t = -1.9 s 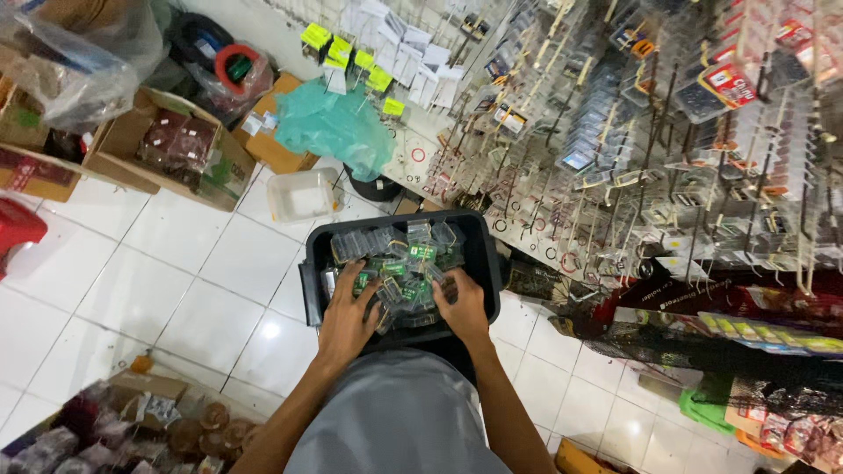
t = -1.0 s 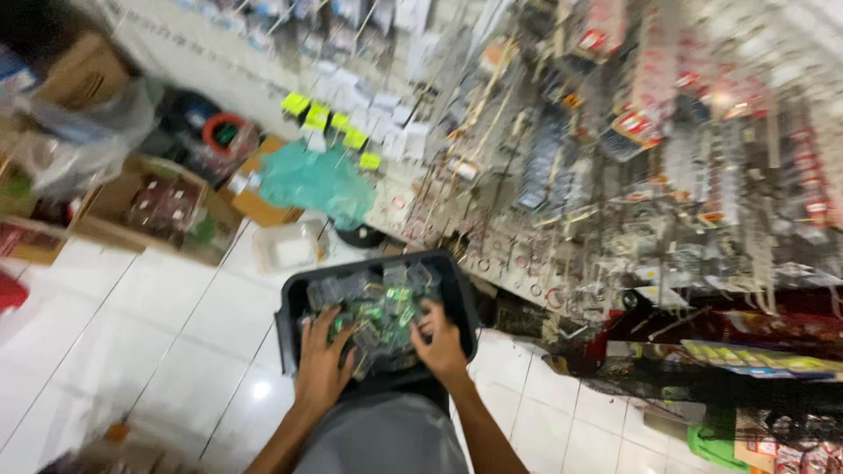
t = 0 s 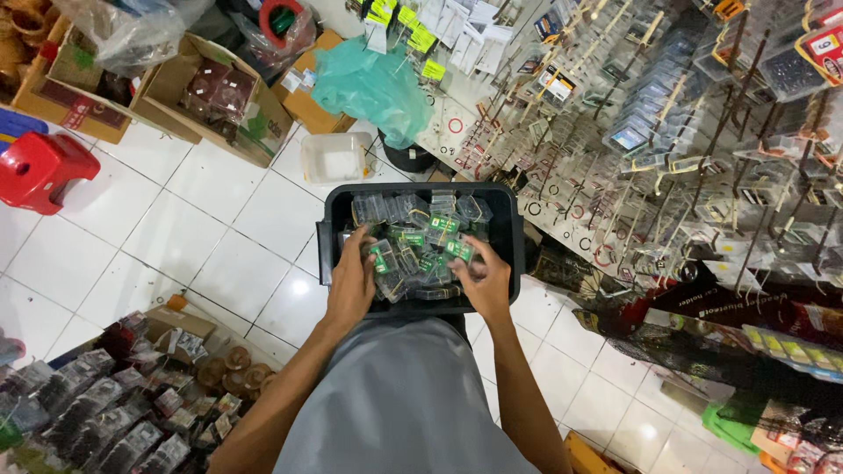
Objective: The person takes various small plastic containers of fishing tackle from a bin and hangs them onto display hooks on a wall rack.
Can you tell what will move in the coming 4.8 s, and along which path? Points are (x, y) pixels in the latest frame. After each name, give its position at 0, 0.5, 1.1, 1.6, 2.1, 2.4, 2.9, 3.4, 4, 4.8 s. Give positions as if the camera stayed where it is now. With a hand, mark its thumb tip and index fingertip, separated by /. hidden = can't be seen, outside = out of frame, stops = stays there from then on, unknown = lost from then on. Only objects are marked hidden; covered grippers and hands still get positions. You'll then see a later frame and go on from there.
stack of clear cases with green labels: (457, 248) (448, 247) (447, 247) (446, 246) (446, 247) (436, 244) (415, 257) (423, 248) (406, 261) (384, 261)
small clear case with green label: (383, 257) (382, 257) (388, 262) (384, 257) (379, 255) (373, 248) (356, 246) (366, 248) (369, 249) (375, 248)
left hand: (372, 263)/(367, 233) (366, 272)/(385, 243) (396, 279)/(399, 257) (389, 275)/(394, 252) (393, 270)/(377, 239) (380, 264)/(371, 245) (367, 255)/(353, 234) (379, 262)/(361, 239) (373, 261)/(374, 236) (388, 282)/(372, 239)
right hand: (457, 266)/(464, 243) (453, 263)/(458, 244) (451, 263)/(456, 244) (450, 263)/(455, 244) (451, 262)/(456, 243) (444, 263)/(451, 243) (393, 282)/(402, 251) (440, 265)/(446, 242) (415, 279)/(433, 255) (430, 256)/(437, 239)

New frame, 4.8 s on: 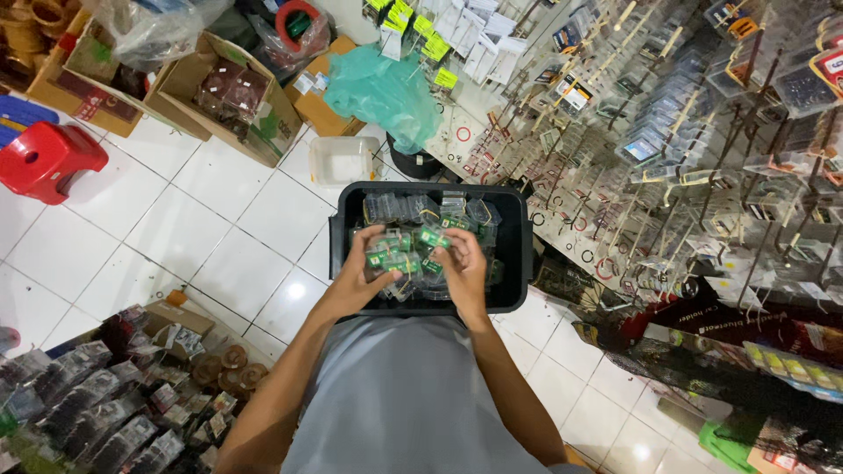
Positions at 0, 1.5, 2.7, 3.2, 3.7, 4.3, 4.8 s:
stack of clear cases with green labels: (395, 255) (421, 253) (485, 257) (517, 260) (509, 258) stops
left hand: (399, 276)/(385, 234) (419, 277)/(415, 221) (443, 263)/(447, 248) (447, 240)/(466, 229) (438, 251)/(454, 233) (403, 292)/(429, 272) (389, 251)/(392, 213)
right hand: (440, 253)/(448, 237) (409, 281)/(433, 233) (469, 273)/(504, 242) (495, 271)/(542, 254) (484, 269)/(530, 249) (479, 270)/(526, 246) (482, 265)/(527, 242)

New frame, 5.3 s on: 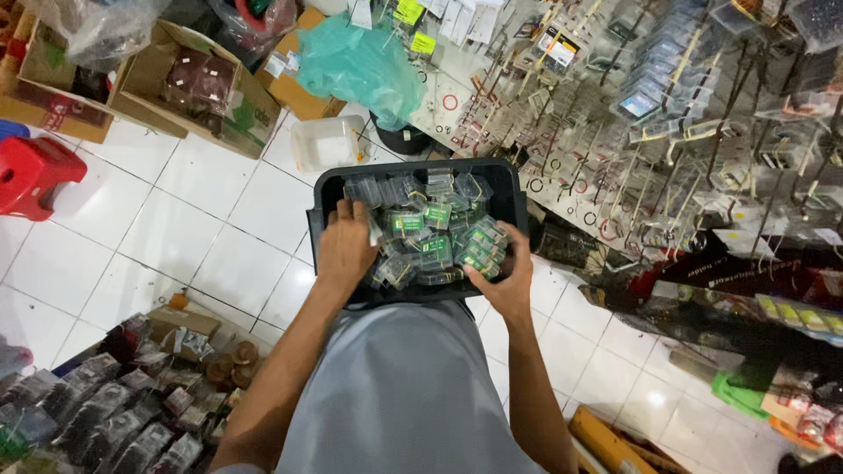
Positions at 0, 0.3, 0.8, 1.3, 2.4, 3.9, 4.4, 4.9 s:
stack of clear cases with green labels: (483, 248) (486, 254) (446, 296) (438, 297) (500, 237) (497, 233) (496, 234) (470, 251)
small clear tackle case: (373, 230) (358, 227) (395, 267) (390, 260) (361, 246) hidden hidden hidden
small clear case with green label: hidden hidden hidden hidden hidden hidden (390, 239) (382, 206)
left hand: (375, 251)/(361, 219) (379, 242)/(364, 222) (402, 293)/(414, 272) (413, 284)/(413, 267) (379, 268)/(372, 240) (396, 250)/(415, 238) (393, 270)/(384, 232) (406, 216)/(378, 202)
right hand: (469, 272)/(505, 229) (472, 279)/(503, 230) (444, 334)/(437, 269) (449, 336)/(430, 280) (495, 263)/(514, 227) (487, 257)/(515, 223) (488, 258)/(514, 224) (462, 280)/(477, 230)

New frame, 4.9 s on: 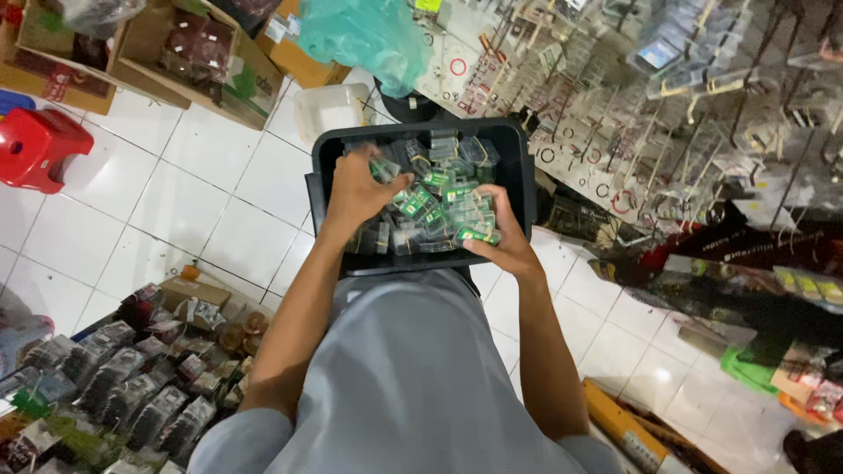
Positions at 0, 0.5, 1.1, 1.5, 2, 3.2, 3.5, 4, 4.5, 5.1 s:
stack of clear cases with green labels: (474, 216) (425, 213) (484, 207) (545, 203) (541, 204) (466, 225) (458, 218) hidden hidden hidden
small clear case with green label: (383, 169) (343, 202) (377, 210) hidden hidden hidden hidden hidden hidden hidden
green size 7 fishing hook case: hidden hidden hidden hidden hidden hidden (483, 235) (497, 222) (554, 220) (682, 227)
left hand: (408, 179)/(379, 165) (361, 215)/(350, 181) (375, 232)/(377, 200) (432, 226)/(430, 201) (449, 241)/(449, 206) (414, 243)/(411, 203) (440, 257)/(440, 211) (487, 239)/(488, 199) (515, 219)/(517, 197) (523, 222)/(494, 200)
right hand: (466, 245)/(482, 194) (427, 248)/(417, 194) (481, 253)/(483, 182) (558, 240)/(543, 198) (557, 240)/(550, 196) (465, 262)/(472, 205) (479, 244)/(477, 225) (495, 242)/(513, 216) (564, 234)/(557, 218) (694, 242)/(692, 227)

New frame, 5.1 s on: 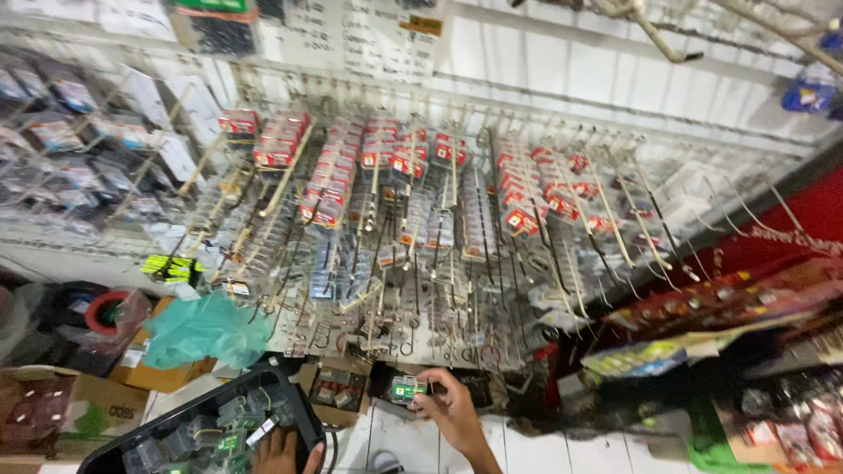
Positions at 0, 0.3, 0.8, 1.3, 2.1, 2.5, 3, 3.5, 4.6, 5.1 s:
green size 7 fishing hook case: (407, 390) (446, 307) (520, 86) (510, 59) (471, 37) (468, 13) outside hidden hidden hidden
green Su Dun fishing hook case: hidden hidden hidden hidden hidden hidden hidden hidden outside (292, 413)
left hand: (327, 442)/(300, 433) (323, 442)/(296, 431) (325, 439)/(296, 429) (327, 441)/(295, 430) outside/(296, 446) (280, 452)/(290, 440) (280, 445)/(283, 452) (277, 451)/(287, 443) outside/(273, 470) (292, 417)/(305, 389)
right hand: (418, 398)/(418, 384) (463, 322)/(471, 301) (546, 93)/(594, 79) (542, 71)/(581, 47) (496, 44)/(526, 29) (492, 21)/(514, 9) (486, 14)/outside (380, 322)/(399, 299) (328, 407)/(322, 395) (306, 440)/(293, 405)

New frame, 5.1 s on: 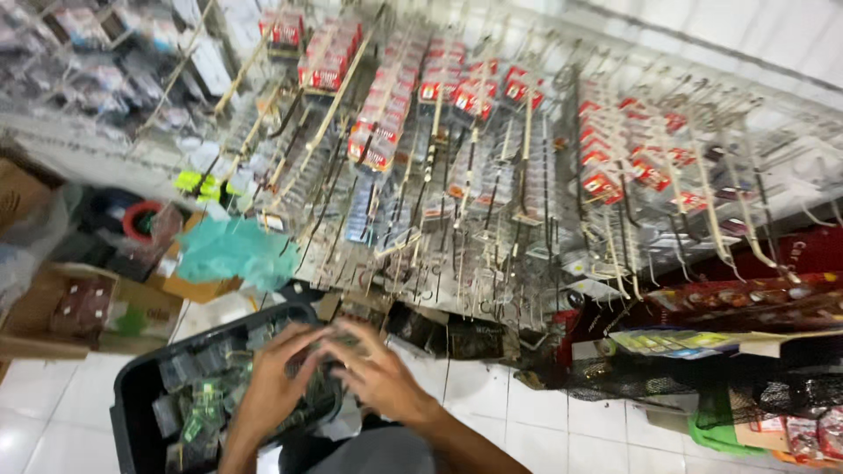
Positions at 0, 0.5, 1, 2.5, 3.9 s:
green Su Dun fishing hook case: (323, 353) (666, 103) outside outside outside
left hand: (322, 357)/(337, 332) (640, 118)/(686, 53) outside outside outside
right hand: (334, 380)/(324, 346) (643, 118)/(674, 117) outside (698, 4)/outside outside

